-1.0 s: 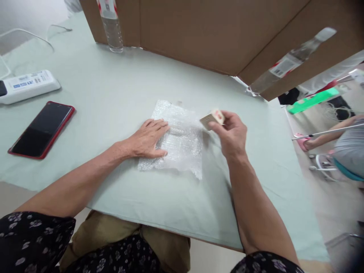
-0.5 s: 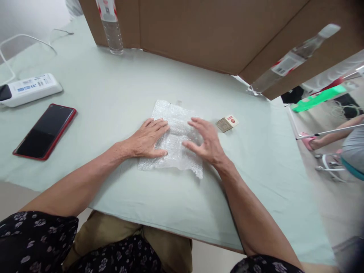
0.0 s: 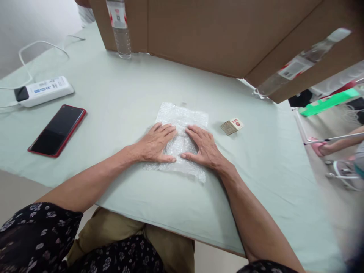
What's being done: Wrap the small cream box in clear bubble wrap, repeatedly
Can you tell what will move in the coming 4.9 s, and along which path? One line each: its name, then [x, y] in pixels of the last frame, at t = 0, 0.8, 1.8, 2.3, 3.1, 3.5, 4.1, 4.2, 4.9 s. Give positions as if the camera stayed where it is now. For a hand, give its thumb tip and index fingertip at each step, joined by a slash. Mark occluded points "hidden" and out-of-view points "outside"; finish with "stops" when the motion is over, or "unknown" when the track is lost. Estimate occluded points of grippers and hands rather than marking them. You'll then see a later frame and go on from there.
small cream box with red logo: [232, 127] hidden [179, 144] [180, 142] [182, 146] [181, 149] [176, 148] stops
clear bubble wrap sheet: [179, 142] [178, 143] [178, 143] [182, 132] [184, 134] [184, 135] stops
left hand: [175, 159]/[179, 133] [169, 148]/[179, 126] [162, 142]/[174, 132] [173, 139]/[170, 136] [177, 142]/[170, 144] [176, 143]/[168, 144] [169, 141]/[169, 132] [165, 139]/[166, 130] [161, 142]/[152, 143]

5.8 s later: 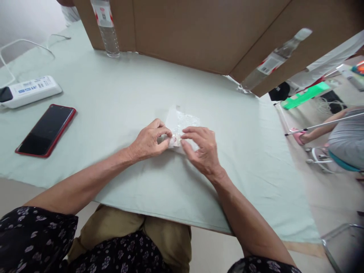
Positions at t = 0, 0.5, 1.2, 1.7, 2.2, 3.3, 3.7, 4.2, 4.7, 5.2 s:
small cream box with red logo: [176, 142] [177, 144] [175, 143] [172, 142] [174, 140] [175, 145] [174, 144] [172, 148] [176, 152] [173, 154]
clear bubble wrap sheet: [181, 130] [183, 133] [179, 130] [176, 130] [177, 132] [179, 131] [178, 141] [173, 147] stops
left hand: [167, 140]/[171, 138] [170, 146]/[175, 141] [171, 145]/[175, 142] [176, 143]/[175, 129] [171, 147]/[177, 131] [171, 145]/[180, 140] [172, 146]/[174, 124] [169, 145]/[172, 140] [176, 149]/[177, 143] [175, 151]/[178, 143]
right hand: [184, 140]/[182, 138] [189, 141]/[197, 131] [177, 139]/[184, 123] [177, 151]/[175, 131] [188, 138]/[191, 128] [176, 123]/[181, 127] [176, 140]/[172, 140] [177, 148]/[172, 139] [184, 146]/[179, 146] [177, 154]/[176, 144]

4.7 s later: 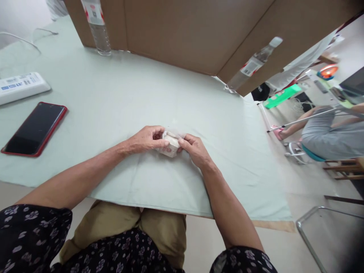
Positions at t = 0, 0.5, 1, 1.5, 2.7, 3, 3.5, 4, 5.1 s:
small cream box with red logo: [169, 147] [167, 149] [167, 151] [169, 153] [169, 146] [169, 145] [173, 139] stops
left hand: [170, 144]/[171, 138] [169, 145]/[172, 139] [168, 147]/[172, 142] [170, 147]/[172, 145] [168, 141]/[169, 136] [166, 142]/[170, 134] [166, 129]/[167, 125] [166, 138]/[170, 129] [165, 139]/[169, 124]
right hand: [177, 140]/[173, 141] [171, 148]/[170, 140] [176, 138]/[172, 137] [175, 136]/[174, 137] [165, 158]/[171, 134] [165, 156]/[173, 130] [170, 147]/[175, 132] [170, 144]/[168, 136] [169, 147]/[172, 132]

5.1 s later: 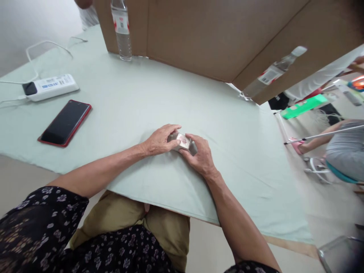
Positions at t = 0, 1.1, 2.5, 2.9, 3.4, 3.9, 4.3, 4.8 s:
small cream box with red logo: [183, 142] [181, 158] [186, 159] [184, 146] [183, 142] [183, 143] [183, 143] [211, 134]
clear bubble wrap sheet: [181, 142] [188, 151] [190, 146] [190, 139] [185, 131] [183, 133] [181, 145] [180, 144]
left hand: [178, 142]/[181, 128] [183, 159]/[192, 134] [183, 143]/[185, 139] [180, 133]/[173, 129] [165, 130]/[161, 131] [175, 140]/[180, 124] [170, 144]/[171, 145] [168, 146]/[172, 140]
right hand: [180, 150]/[184, 136] [214, 133]/[208, 136] [192, 144]/[195, 149] [204, 137]/[204, 142] [213, 133]/[212, 135] [200, 146]/[197, 142] [191, 158]/[189, 159] [205, 140]/[213, 129]

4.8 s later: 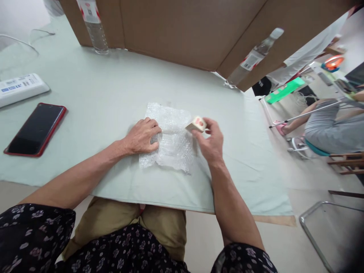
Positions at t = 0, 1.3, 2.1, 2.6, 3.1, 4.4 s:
small cream box with red logo: [196, 125] [208, 126] [208, 126] [209, 126] [170, 136] [170, 138]
left hand: [155, 141]/[159, 135] [154, 158]/[162, 128] [150, 149]/[159, 128] [157, 147]/[167, 134] [157, 148]/[168, 123] [160, 140]/[166, 124]
right hand: [192, 132]/[199, 120] [177, 160]/[176, 133] [181, 149]/[179, 132] [203, 129]/[212, 120] [168, 145]/[168, 129] [173, 152]/[170, 155]

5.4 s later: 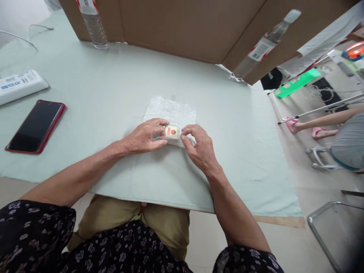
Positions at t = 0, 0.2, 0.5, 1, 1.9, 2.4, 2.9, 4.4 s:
small cream box with red logo: [173, 133] [172, 133] [172, 135] [170, 138] [166, 138] [165, 137] [164, 137] [170, 141]
clear bubble wrap sheet: [171, 123] [170, 122] [169, 123] [170, 126] [169, 125] [165, 126] [169, 126] [179, 131]
left hand: [166, 143]/[162, 141] [168, 137]/[163, 139] [168, 135]/[161, 138] [169, 134]/[160, 139] [156, 135]/[160, 128] [147, 125]/[141, 125] [154, 136]/[147, 135] [167, 138]/[170, 136]
right hand: [183, 136]/[181, 138] [180, 135]/[180, 136] [179, 133]/[179, 136] [179, 134]/[179, 136] [166, 143]/[163, 139] [164, 142]/[161, 137] [163, 143]/[160, 136] [188, 136]/[190, 133]

